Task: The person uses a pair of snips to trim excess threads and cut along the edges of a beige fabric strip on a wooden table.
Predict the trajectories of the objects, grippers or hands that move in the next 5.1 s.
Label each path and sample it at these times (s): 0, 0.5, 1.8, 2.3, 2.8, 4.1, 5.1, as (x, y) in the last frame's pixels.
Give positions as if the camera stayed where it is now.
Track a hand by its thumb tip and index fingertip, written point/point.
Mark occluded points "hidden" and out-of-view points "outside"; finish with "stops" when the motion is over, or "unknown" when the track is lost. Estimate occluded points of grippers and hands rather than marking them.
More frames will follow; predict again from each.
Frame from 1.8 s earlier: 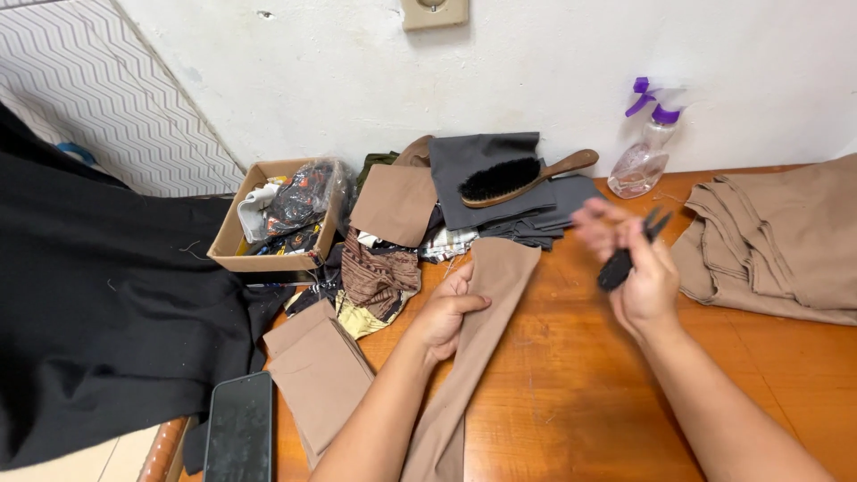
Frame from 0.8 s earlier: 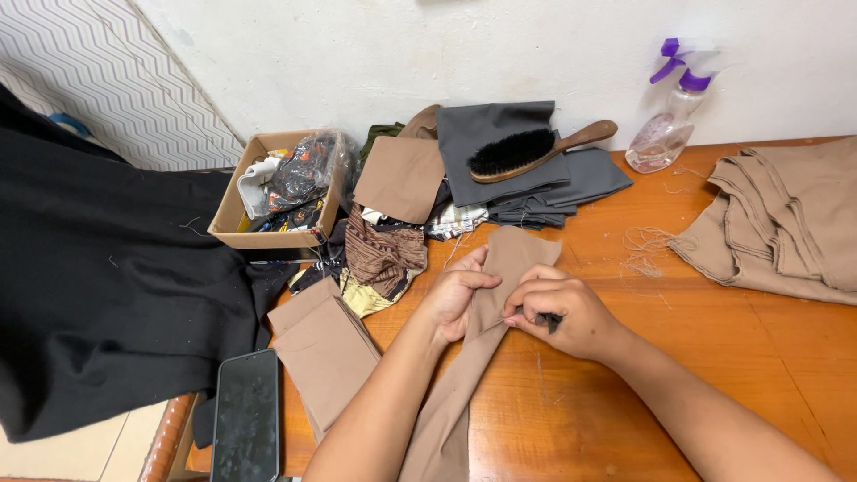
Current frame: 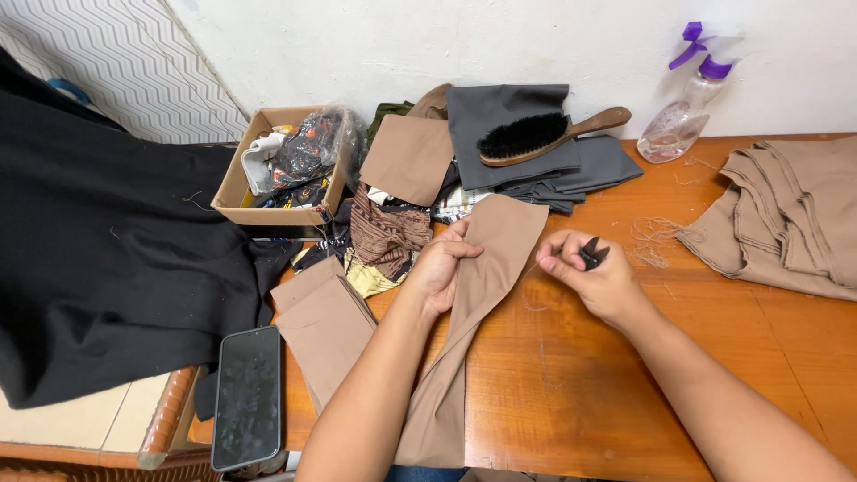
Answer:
long beige fabric strip: (455, 345) (463, 348) outside outside outside (502, 350) (501, 396)
black thread snips: (592, 254) (654, 220) hidden hidden hidden outside outside
left hand: (483, 251)/(485, 218) (514, 261)/(514, 225) outside outside outside/(321, 475) outside outside
right hand: (539, 263)/(578, 277) (618, 208)/(640, 221) outside unknown

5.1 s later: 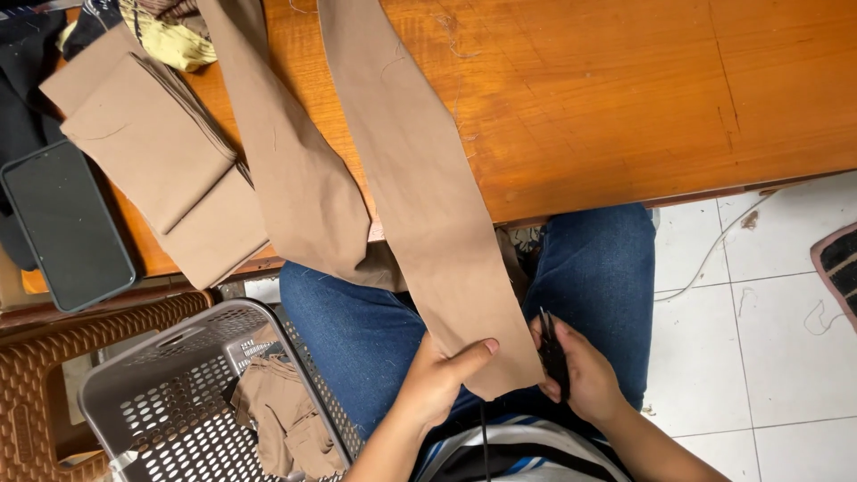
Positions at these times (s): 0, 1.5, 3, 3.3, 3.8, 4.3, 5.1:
long beige fabric strip: (408, 161) (409, 166) (414, 178) stops
black thread snips: (553, 355) (555, 370) (547, 377) (544, 375) stops
left hand: (493, 342)/(484, 300) (485, 326)/(482, 297) (511, 348)/(505, 344) (505, 346)/(500, 345) (508, 347)/(506, 342) (509, 346)/(507, 348) (513, 349)/(510, 351)
right hand: (560, 320)/(533, 346) (561, 334)/(530, 365) (541, 340)/(540, 385) (541, 343)/(537, 386) (538, 339)/(538, 385) (539, 339)/(539, 384) (540, 332)/(540, 378)

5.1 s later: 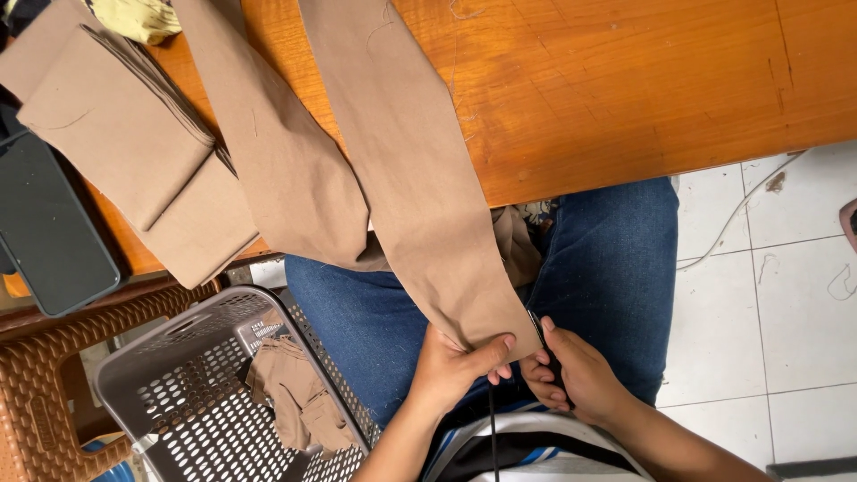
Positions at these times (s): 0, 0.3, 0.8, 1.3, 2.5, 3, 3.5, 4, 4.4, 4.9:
right hand: (544, 317)/(544, 364) (542, 314)/(543, 363) (537, 313)/(543, 363) (535, 315)/(542, 367) (536, 316)/(539, 365) (535, 316)/(540, 374) (535, 315)/(542, 374) (536, 314)/(541, 364) (533, 313)/(538, 374) (537, 309)/(525, 362)

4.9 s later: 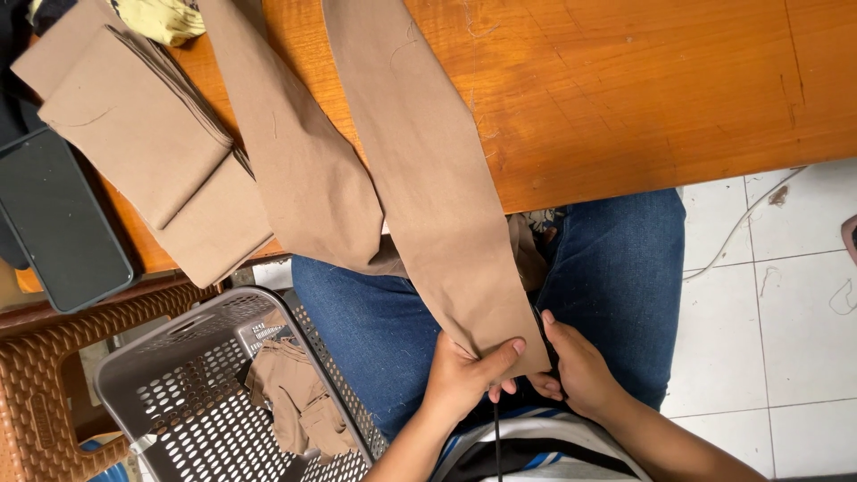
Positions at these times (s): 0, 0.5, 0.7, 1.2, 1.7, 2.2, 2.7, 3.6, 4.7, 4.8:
black thread snips: (550, 351) (542, 333) (540, 330) (538, 329) (541, 331) (539, 330) (542, 334) (541, 331) (537, 321) (537, 321)
right hand: (543, 311)/(530, 365) (538, 300)/(513, 344) (537, 297)/(505, 338) (537, 295)/(495, 327) (537, 296)/(513, 344) (535, 296)/(513, 342) (536, 297)/(507, 337) (537, 295)/(507, 333) (534, 283)/(493, 318) (534, 282)/(497, 321)

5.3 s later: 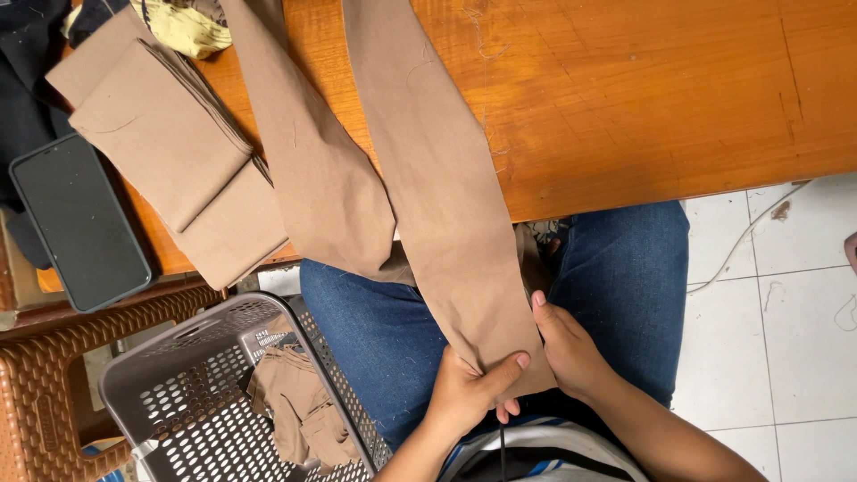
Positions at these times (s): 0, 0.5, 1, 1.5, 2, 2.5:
long beige fabric strip: (438, 173) (439, 173) (427, 167) (415, 142) (417, 144) (425, 139)
black thread snips: (538, 329) (536, 323) (529, 306) (554, 311) (557, 303) (583, 287)
black smartphone: (82, 222) (82, 222) (82, 222) (82, 222) (55, 239) (286, 340)
left hand: (526, 357)/(525, 371) (525, 356)/(524, 371) (518, 367)/(520, 353) (74, 260)/outside (81, 246)/outside (300, 345)/(242, 333)
right hand: (538, 292)/(498, 325) (539, 289)/(499, 320) (522, 310)/(502, 314) (531, 310)/(527, 319) (534, 302)/(536, 315) (561, 288)/(558, 293)

